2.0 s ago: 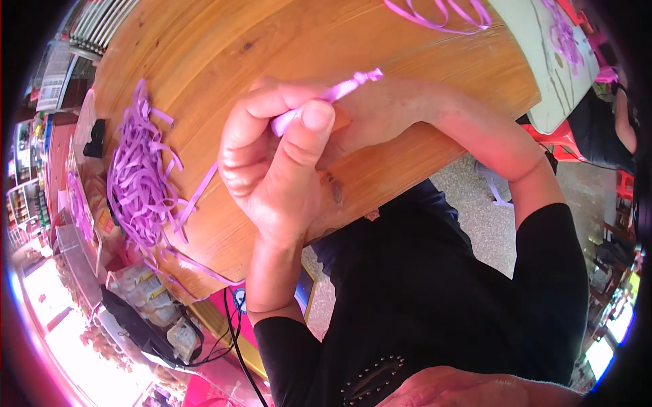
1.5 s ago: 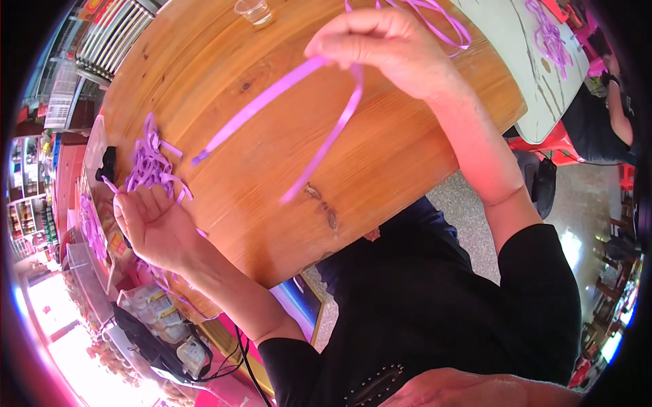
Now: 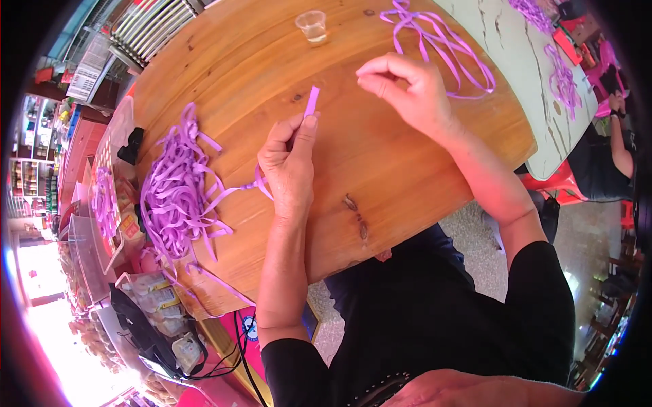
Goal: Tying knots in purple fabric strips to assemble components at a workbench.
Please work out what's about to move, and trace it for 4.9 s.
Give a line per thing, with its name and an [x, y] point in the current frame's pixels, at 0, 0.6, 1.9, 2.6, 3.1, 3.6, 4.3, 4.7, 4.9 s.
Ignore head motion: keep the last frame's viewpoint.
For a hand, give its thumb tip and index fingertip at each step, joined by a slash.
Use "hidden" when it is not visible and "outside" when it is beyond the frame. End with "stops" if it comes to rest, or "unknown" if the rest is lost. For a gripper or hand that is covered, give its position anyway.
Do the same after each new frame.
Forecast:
left hand: [310, 119]/[315, 117] [333, 121]/[331, 119] [323, 115]/[322, 115] [317, 114]/[321, 112] [328, 118]/[326, 115] [321, 115]/[318, 109] [329, 117]/[329, 112] [334, 126]/[336, 121] [333, 129]/[335, 126]
right hand: [363, 82]/[361, 75] [313, 22]/[316, 23] [299, 7]/outside [342, 116]/[328, 106] [354, 123]/[343, 124] [335, 105]/[316, 89] [342, 117]/[341, 106] [357, 121]/[342, 114] [357, 124]/[339, 121]

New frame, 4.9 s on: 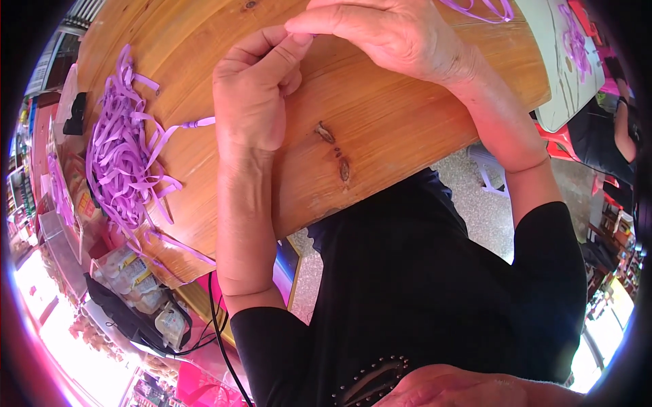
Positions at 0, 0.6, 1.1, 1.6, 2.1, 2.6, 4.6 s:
purple fabric strip with clasp ends: [204, 122] [203, 126] [205, 122] [204, 121] [209, 116] [207, 116] [322, 15]
left hand: [297, 34]/[300, 32] [299, 30]/[296, 23] [295, 35]/[297, 20] [288, 31]/[292, 20] [306, 31]/[315, 16] [293, 35]/[303, 22] [247, 47]/[243, 42]
right hand: [333, 24]/[306, 19] [325, 21]/[325, 1] [326, 14]/[320, 16] [335, 17]/[325, 3] [347, 20]/[341, 13] [347, 6]/[338, 2] unknown

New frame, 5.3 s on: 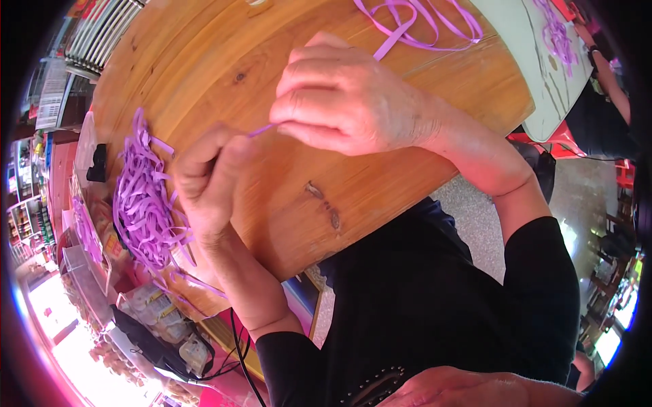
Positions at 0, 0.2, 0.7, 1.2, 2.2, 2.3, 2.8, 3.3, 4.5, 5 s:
purple fabric strip with clasp ends: [263, 130] [251, 94] [273, 50] [277, 44] [276, 62] [279, 63] [326, 71] [270, 136] [245, 124] [269, 136]
left hand: [245, 138]/[252, 144] [171, 145]/[182, 154] [102, 190]/[121, 195] [112, 179]/[127, 182] [107, 189]/[122, 176] [106, 187]/[125, 170] [136, 144]/[150, 119] [163, 147]/[175, 123] [270, 125]/[249, 102] [257, 122]/[244, 104]
right hand: [292, 127]/[287, 117] [329, 71]/[330, 62] [480, 18]/[475, 12] [495, 15]/[488, 3] [525, 4]/outside [527, 5]/outside outside [371, 13]/outside [279, 133]/[232, 101] [280, 113]/[249, 88]

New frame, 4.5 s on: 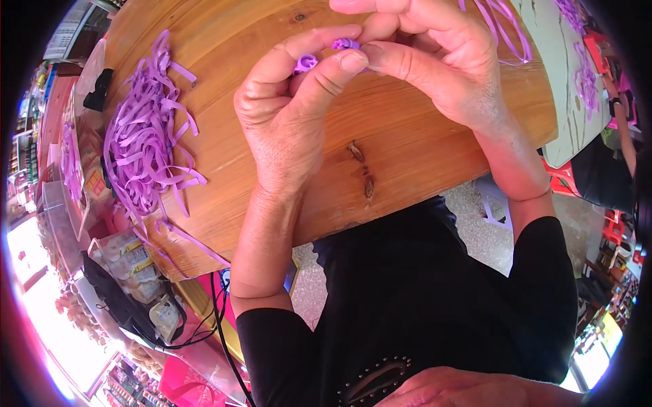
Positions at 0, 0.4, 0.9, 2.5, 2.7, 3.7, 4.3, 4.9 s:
purple fabric strip with clasp ends: [344, 45] [359, 70] [375, 61] [379, 61] [379, 60] [371, 65] [366, 53] [469, 42]
left hand: [361, 60]/[344, 29] [347, 52]/[337, 30] [327, 45]/[344, 37] [351, 58]/[354, 43] [352, 59]/[354, 45] [360, 72]/[358, 62] [357, 68]/[351, 59] [314, 77]/[316, 65]
right hand: [389, 67]/[372, 7] [384, 51]/[363, 12] [398, 54]/[387, 26] [409, 44]/[394, 17] [409, 50]/[396, 21] [413, 64]/[404, 48] [392, 51]/[374, 36] [368, 69]/[371, 54]

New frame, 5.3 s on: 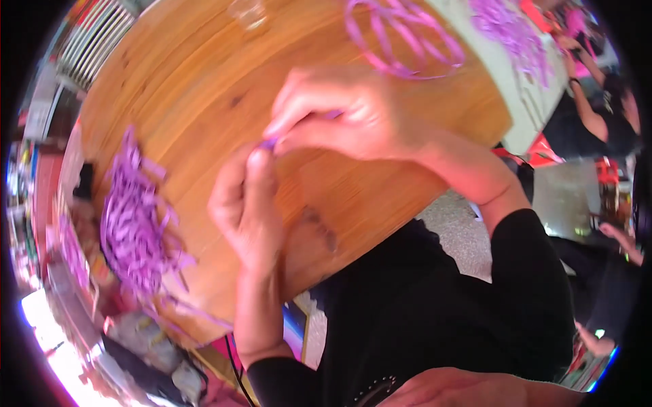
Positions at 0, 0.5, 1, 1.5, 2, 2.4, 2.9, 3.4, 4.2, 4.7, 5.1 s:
purple fabric strip with clasp ends: [269, 144] [283, 140] [281, 145] [282, 144] [285, 150] [293, 151] [277, 155] [283, 151] [290, 154] [292, 159] [290, 161]
left hand: [260, 155]/[271, 142] [273, 153]/[285, 145] [280, 154]/[282, 147] [278, 156]/[289, 148] [290, 155]/[286, 150] [285, 168]/[302, 155] [287, 186]/[319, 181] [258, 159]/[307, 170] [267, 164]/[309, 172] [269, 170]/[308, 174] [273, 175]/[305, 163]
right hand: [286, 144]/[280, 134] [294, 149]/[285, 131] [299, 144]/[288, 129] [292, 153]/[286, 140] [303, 155]/[292, 141] [306, 171]/[309, 167] [312, 193]/[306, 173] [296, 154]/[278, 146] [312, 153]/[298, 136] [309, 157]/[289, 143] [310, 158]/[292, 136]

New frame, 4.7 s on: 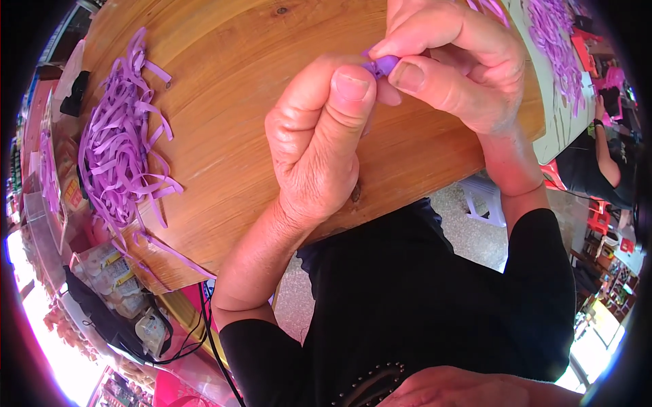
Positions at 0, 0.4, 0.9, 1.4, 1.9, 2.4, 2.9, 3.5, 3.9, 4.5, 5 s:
purple fabric strip with clasp ends: [382, 66] [378, 68] [382, 78] [424, 95] [424, 90] [420, 92] [317, 94] [330, 85] [521, 145] [473, 177] [400, 144]
left hand: [346, 69]/[385, 95] [349, 78]/[385, 81] [369, 88]/[385, 94] [352, 55]/[379, 75] [349, 54]/[374, 70] [352, 49]/[349, 21] [284, 39]/[285, 13] [116, 76]/[137, 43] [72, 106]/[101, 49] [391, 114]/[413, 90] [315, 76]/[344, 83]
right hand: [403, 72]/[396, 41] [407, 72]/[405, 35] [406, 89]/[414, 54] [383, 56]/[378, 36] [391, 49]/[381, 23] [376, 38]/outside [324, 64]/[317, 59] [447, 12]/outside unknown

